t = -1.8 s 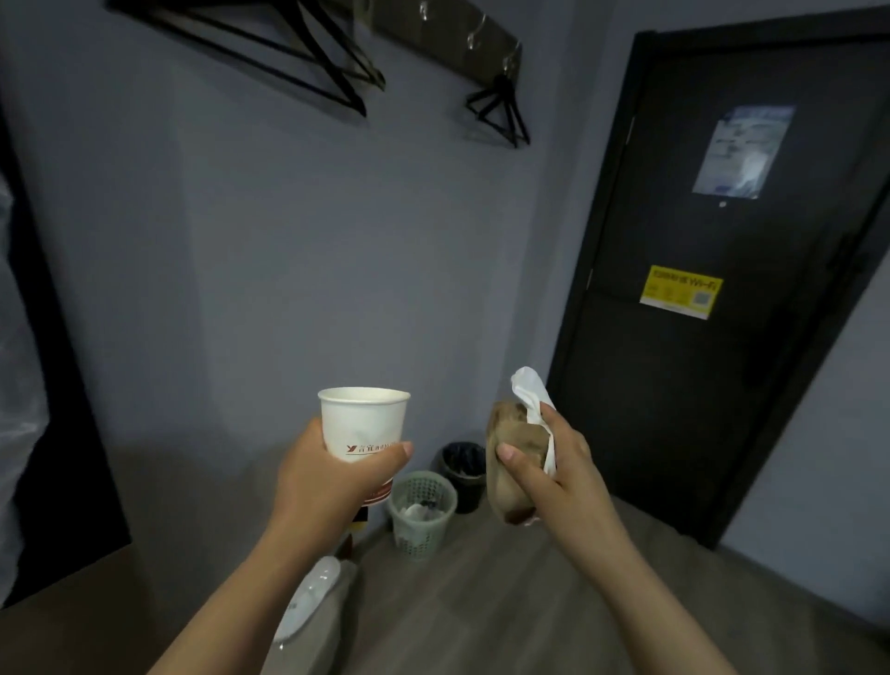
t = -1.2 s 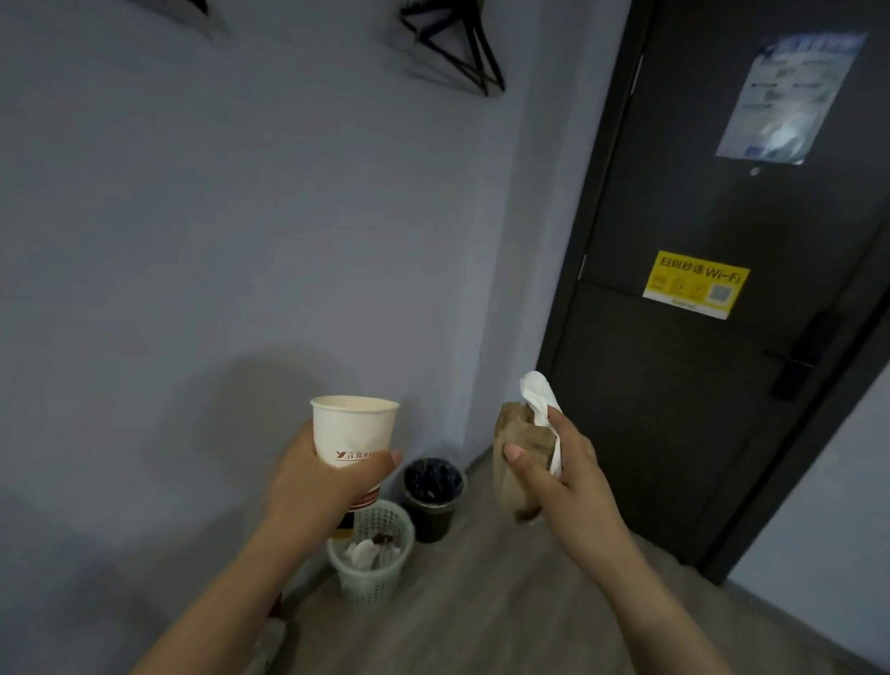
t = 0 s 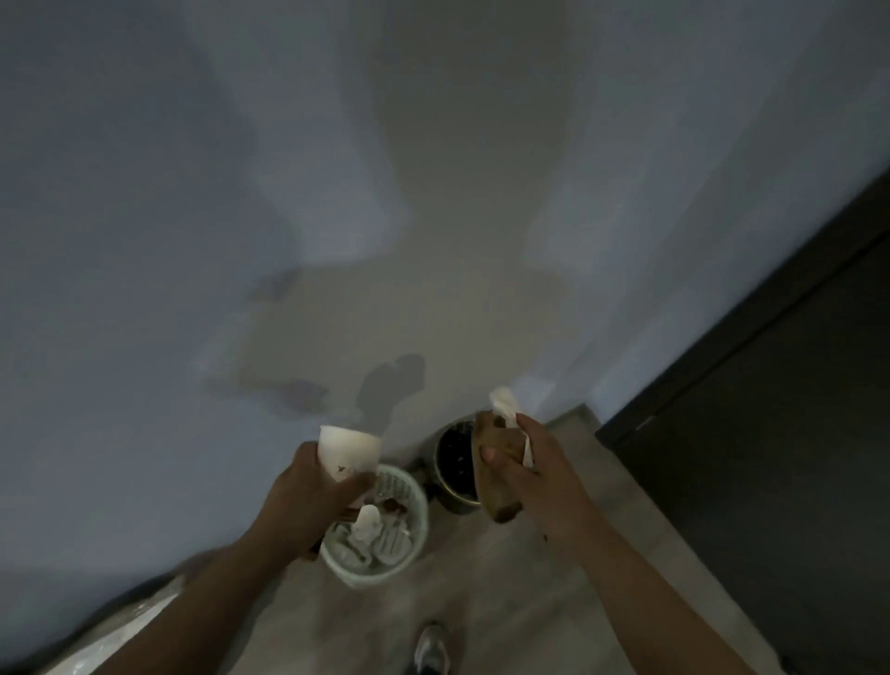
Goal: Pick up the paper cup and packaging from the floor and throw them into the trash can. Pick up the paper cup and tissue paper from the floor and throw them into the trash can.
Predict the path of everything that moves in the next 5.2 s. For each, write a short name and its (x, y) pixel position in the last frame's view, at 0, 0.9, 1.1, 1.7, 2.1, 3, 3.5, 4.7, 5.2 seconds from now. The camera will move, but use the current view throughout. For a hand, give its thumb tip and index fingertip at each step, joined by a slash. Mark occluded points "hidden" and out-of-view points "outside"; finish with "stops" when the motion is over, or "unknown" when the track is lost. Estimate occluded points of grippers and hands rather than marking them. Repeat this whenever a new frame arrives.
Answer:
white paper cup with red print: (349, 461) (350, 512) (351, 510) (351, 510) (351, 510) hidden hidden hidden hidden
brown paper packaging with white tissue: (499, 458) (416, 522) (413, 531) (365, 517) (370, 522) (370, 522) hidden hidden hidden
left hand: (373, 473)/(333, 456) (366, 508)/(337, 501) (355, 524)/(341, 514) (326, 537)/(320, 524) (320, 534)/(314, 519) outside unknown
right hand: (487, 447)/(501, 413) (399, 503)/(409, 482) (396, 512)/(406, 491) (370, 512)/(369, 493) (374, 514)/(367, 501) outside/(2, 648) unknown

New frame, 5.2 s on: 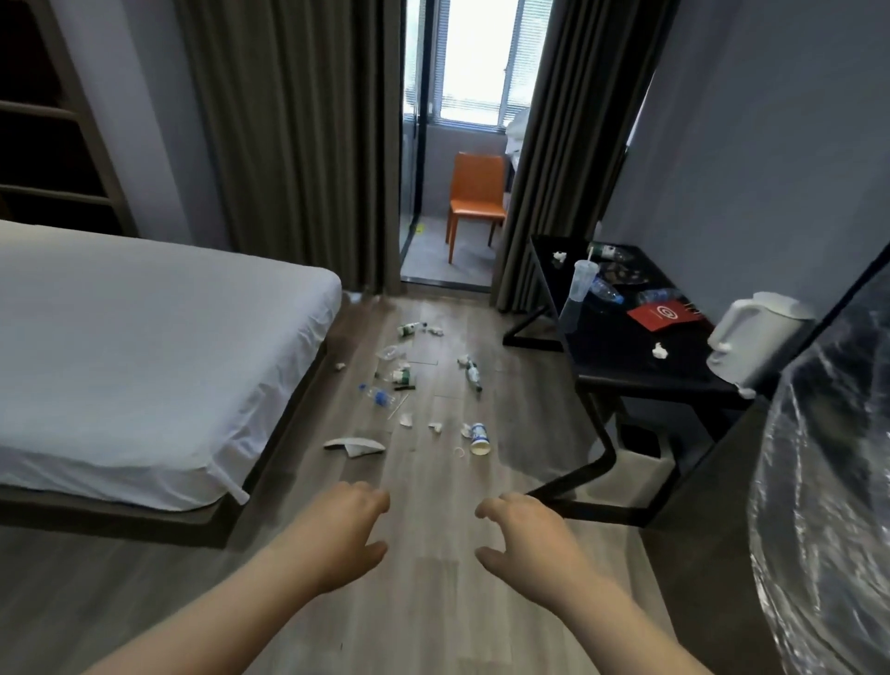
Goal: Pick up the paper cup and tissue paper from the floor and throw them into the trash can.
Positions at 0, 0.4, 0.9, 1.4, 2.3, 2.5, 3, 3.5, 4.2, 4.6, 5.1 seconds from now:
crumpled white tissue: (435, 427) (435, 427) (435, 427) (435, 427) (435, 427) (435, 427) (435, 427) (435, 427) (451, 436) (450, 436) (436, 437)
left hand: (395, 534)/(395, 497) (380, 425)/(381, 409) (393, 331)/(392, 327) (409, 297)/(409, 294) (429, 314)/(429, 313) (434, 349)/(434, 347) (436, 415)/(435, 412) (439, 428)/(438, 422) (459, 449)/(458, 435) (451, 436)/(454, 423) (456, 441)/(467, 432)
right hand: (474, 541)/(470, 500) (440, 425)/(440, 405) (444, 333)/(444, 326) (450, 303)/(453, 301) (457, 321)/(462, 321) (461, 355)/(465, 356) (461, 413)/(463, 409) (466, 426)/(468, 419) (478, 436)/(488, 428) stops

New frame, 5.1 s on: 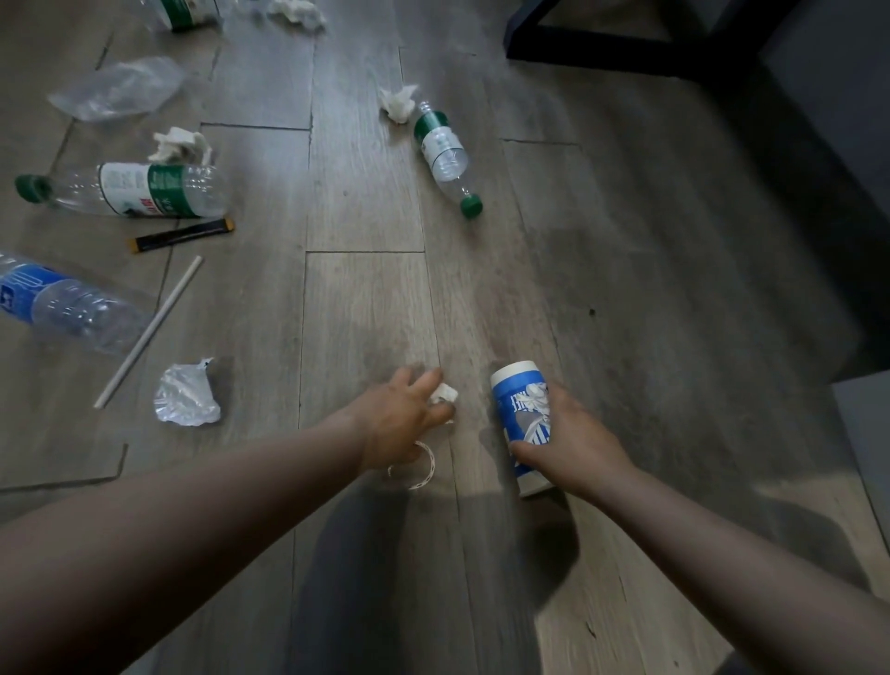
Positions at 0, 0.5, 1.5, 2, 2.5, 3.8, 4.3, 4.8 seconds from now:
blue and white paper cup: (527, 426) (451, 434) (441, 435) (439, 437) (439, 437) (450, 433) (453, 404) (454, 275)
crumpled white tissue: (340, 424) (285, 446) (280, 445) (307, 430) (308, 429) (340, 457) (308, 405) (235, 273)
crumpled white tissue: (444, 397) (282, 390) (278, 403) hidden hidden hidden hidden hidden
white plastic ring: (413, 465) (314, 457) (306, 457) (317, 455) (313, 457) (344, 494) (333, 420) (268, 236)
left hand: (422, 445)/(460, 397) (306, 469)/(304, 397) (297, 473)/(300, 376) (316, 439)/(293, 405) (307, 434)/(297, 426) (336, 452)/(321, 450) (315, 416)/(292, 429) (236, 236)/(230, 270)
right hand: (509, 443)/(543, 375) (433, 458)/(457, 393) (416, 459)/(444, 387) (415, 460)/(444, 386) (414, 461)/(444, 389) (427, 455)/(454, 387) (426, 424)/(457, 364) (418, 270)/(457, 226)

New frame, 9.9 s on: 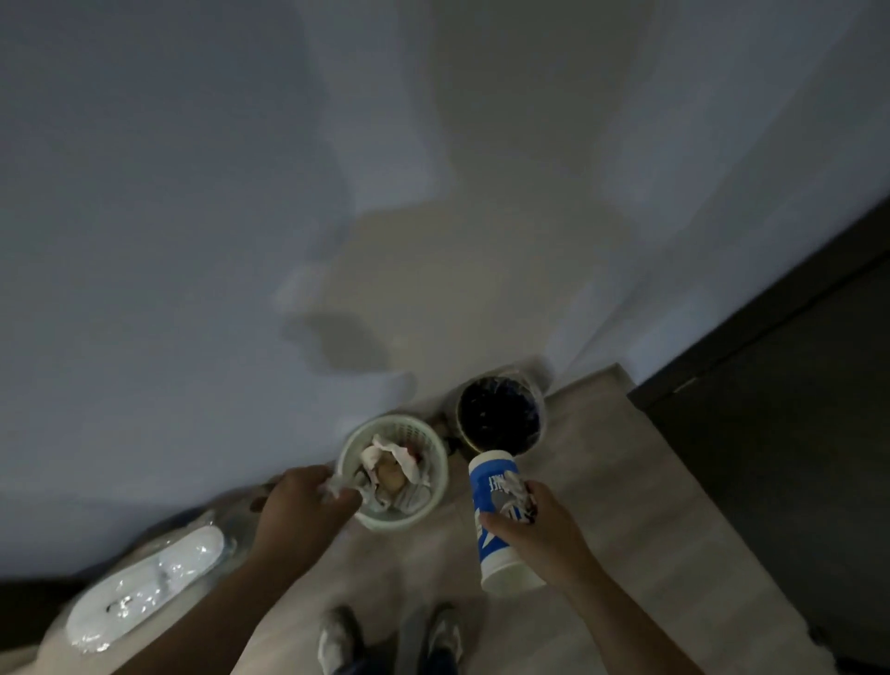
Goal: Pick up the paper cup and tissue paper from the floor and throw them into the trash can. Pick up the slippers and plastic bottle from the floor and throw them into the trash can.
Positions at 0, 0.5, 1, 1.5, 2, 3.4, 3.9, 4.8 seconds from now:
blue and white paper cup: (503, 522) (451, 483) (426, 479) (400, 449) (389, 443) hidden hidden hidden
crumpled white tissue: (335, 487) (357, 472) (372, 468) (358, 464) (358, 464) hidden hidden hidden
left hand: (351, 492)/(334, 510) (367, 474)/(358, 479) (386, 472)/(364, 449) (365, 488)/(362, 479) (346, 490)/(341, 475) unknown
right hand: (479, 513)/(503, 488) (434, 479)/(456, 464) (412, 477)/(432, 466) (392, 459)/(413, 438) (395, 468)/(397, 446) unknown

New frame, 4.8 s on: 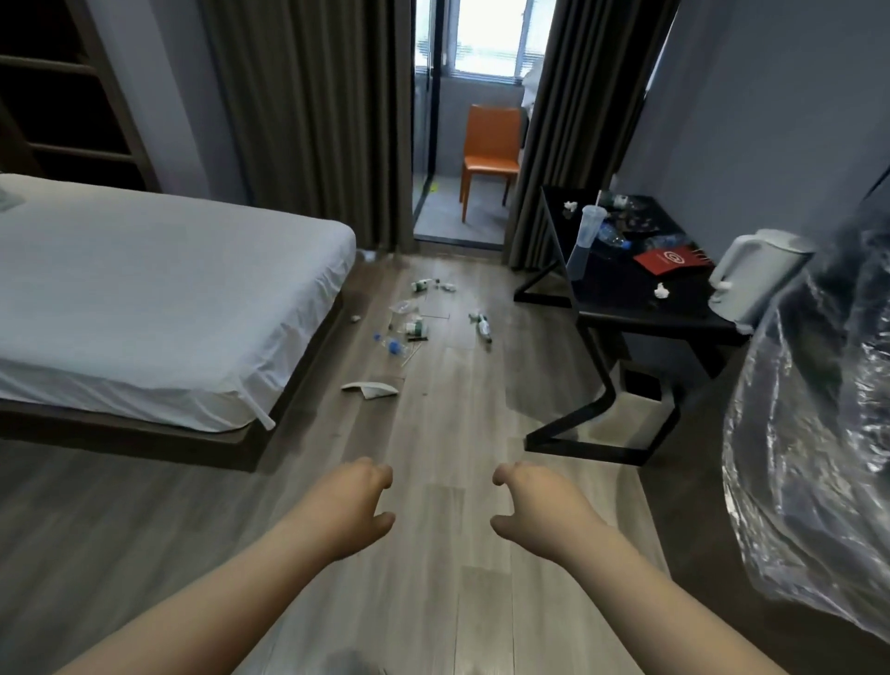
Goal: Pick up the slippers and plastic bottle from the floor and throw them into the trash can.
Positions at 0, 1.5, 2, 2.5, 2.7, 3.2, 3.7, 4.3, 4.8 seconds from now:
white slipper: (370, 388) (370, 388) (370, 388) (370, 388) (370, 388) (370, 388) (375, 387) (380, 366) (381, 361)
left hand: (397, 507)/(390, 478) (399, 246)/(395, 247) (403, 231)/(399, 232) (400, 265)/(395, 265) (394, 300)/(389, 299) (382, 360)/(376, 358) (376, 385)/(378, 378) (388, 362)/(375, 360) (391, 349)/(373, 356)
right hand: (497, 511)/(497, 480) (439, 249)/(441, 248) (434, 231)/(435, 231) (418, 261)/(420, 262) (412, 295)/(412, 295) (397, 348)/(396, 345) (394, 353)/(393, 348) (414, 342)/(415, 336) (417, 346)/(415, 339)

